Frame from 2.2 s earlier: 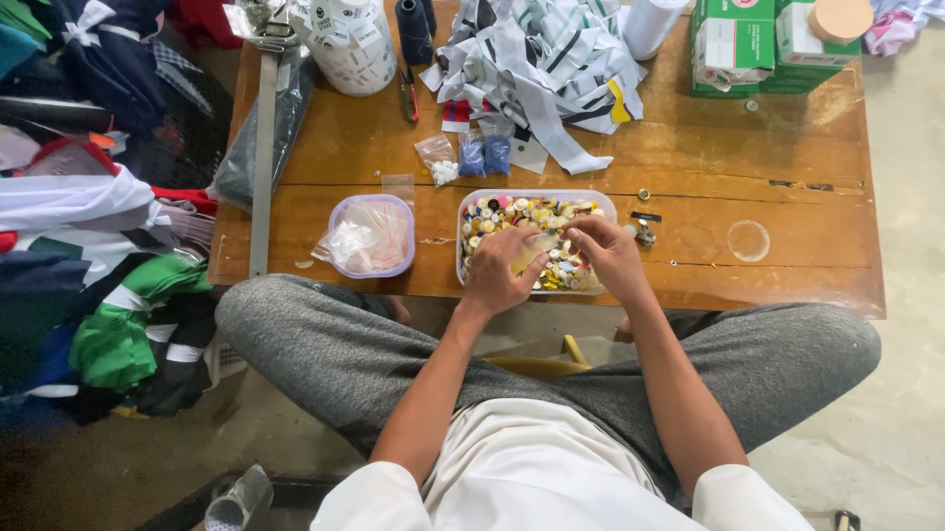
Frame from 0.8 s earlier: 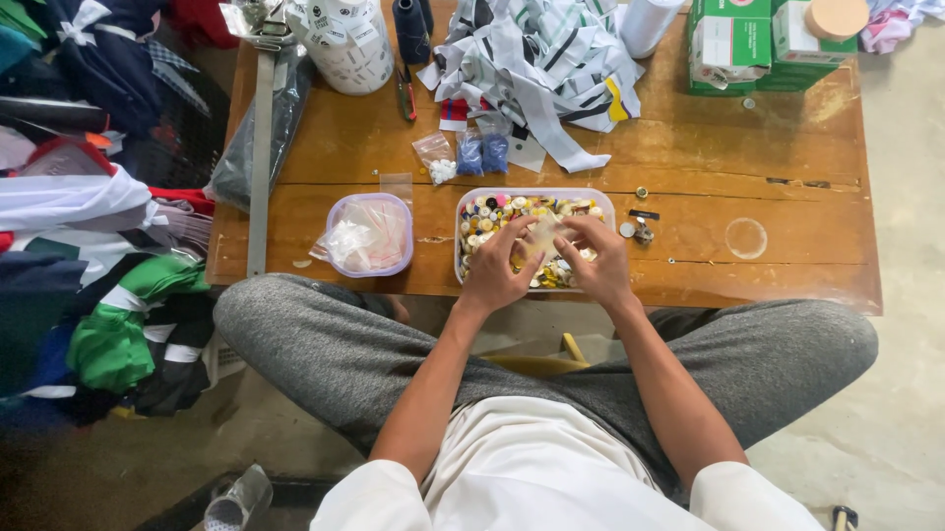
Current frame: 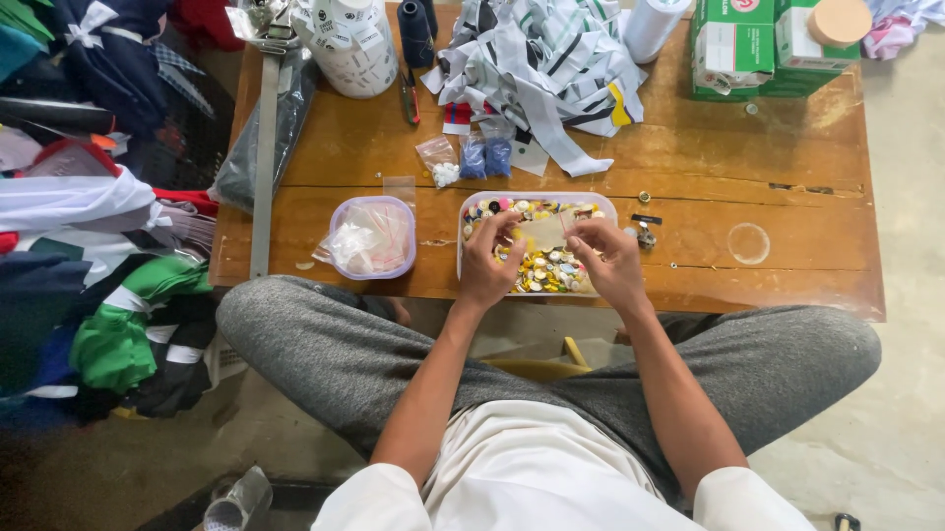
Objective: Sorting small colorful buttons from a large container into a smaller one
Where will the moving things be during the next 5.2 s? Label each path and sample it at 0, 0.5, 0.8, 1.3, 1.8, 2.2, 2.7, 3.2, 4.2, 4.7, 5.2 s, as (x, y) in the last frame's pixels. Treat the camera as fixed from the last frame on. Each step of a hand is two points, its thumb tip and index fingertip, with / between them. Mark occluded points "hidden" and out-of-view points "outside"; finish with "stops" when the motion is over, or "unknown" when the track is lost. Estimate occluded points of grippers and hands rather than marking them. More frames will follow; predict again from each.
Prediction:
small clear plastic bag with yellow buttons: (540, 233) (530, 246) (527, 252) (526, 244) (523, 244) (524, 245) (525, 244) (526, 243) (538, 250) (517, 241) (516, 240)
left hand: (523, 240)/(520, 216) (553, 263)/(538, 222) (554, 262)/(537, 225) (546, 250)/(530, 220) (544, 249)/(529, 219) (545, 251)/(530, 221) (548, 252)/(531, 222) (549, 252)/(532, 221) (558, 265)/(545, 235) (539, 246)/(520, 216) (539, 245)/(517, 214)
right hand: (567, 238)/(568, 231) (547, 260)/(543, 246) (549, 258)/(543, 242) (541, 272)/(547, 247) (550, 245)/(546, 227) (574, 221)/(561, 210) (568, 239)/(560, 209) (556, 245)/(547, 225) (557, 242)/(558, 230) (534, 262)/(531, 244) (540, 263)/(534, 252)

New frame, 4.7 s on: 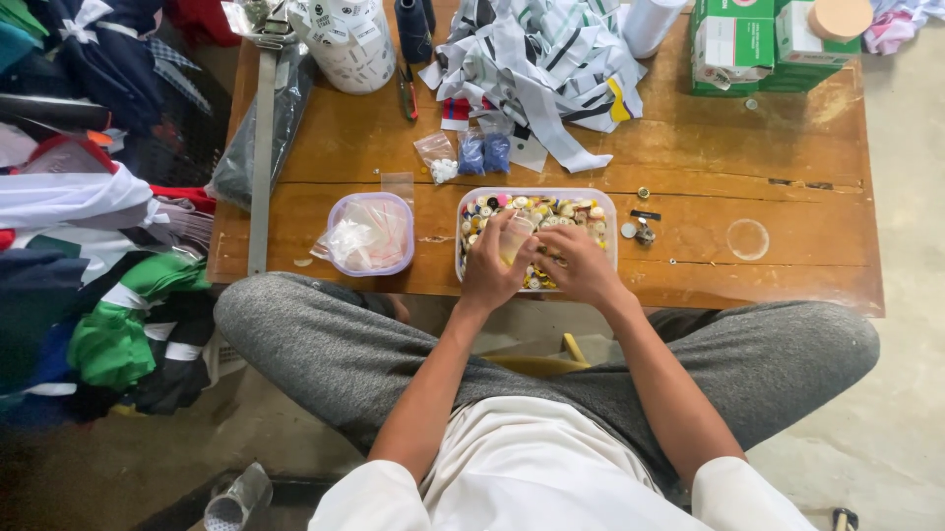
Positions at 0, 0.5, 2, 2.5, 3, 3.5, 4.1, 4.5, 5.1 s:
left hand: (537, 242)/(519, 213) (537, 242)/(516, 210) (542, 248)/(523, 218) (549, 252)/(534, 225) (550, 252)/(540, 229) (545, 251)/(532, 227) stops
right hand: (533, 258)/(530, 240) (539, 259)/(532, 248) (549, 239)/(550, 224) (557, 228)/(563, 213) (559, 225)/(557, 215) (537, 261)/(551, 256) (553, 240)/(550, 230) (566, 230)/(559, 215) (566, 221)/(563, 204)

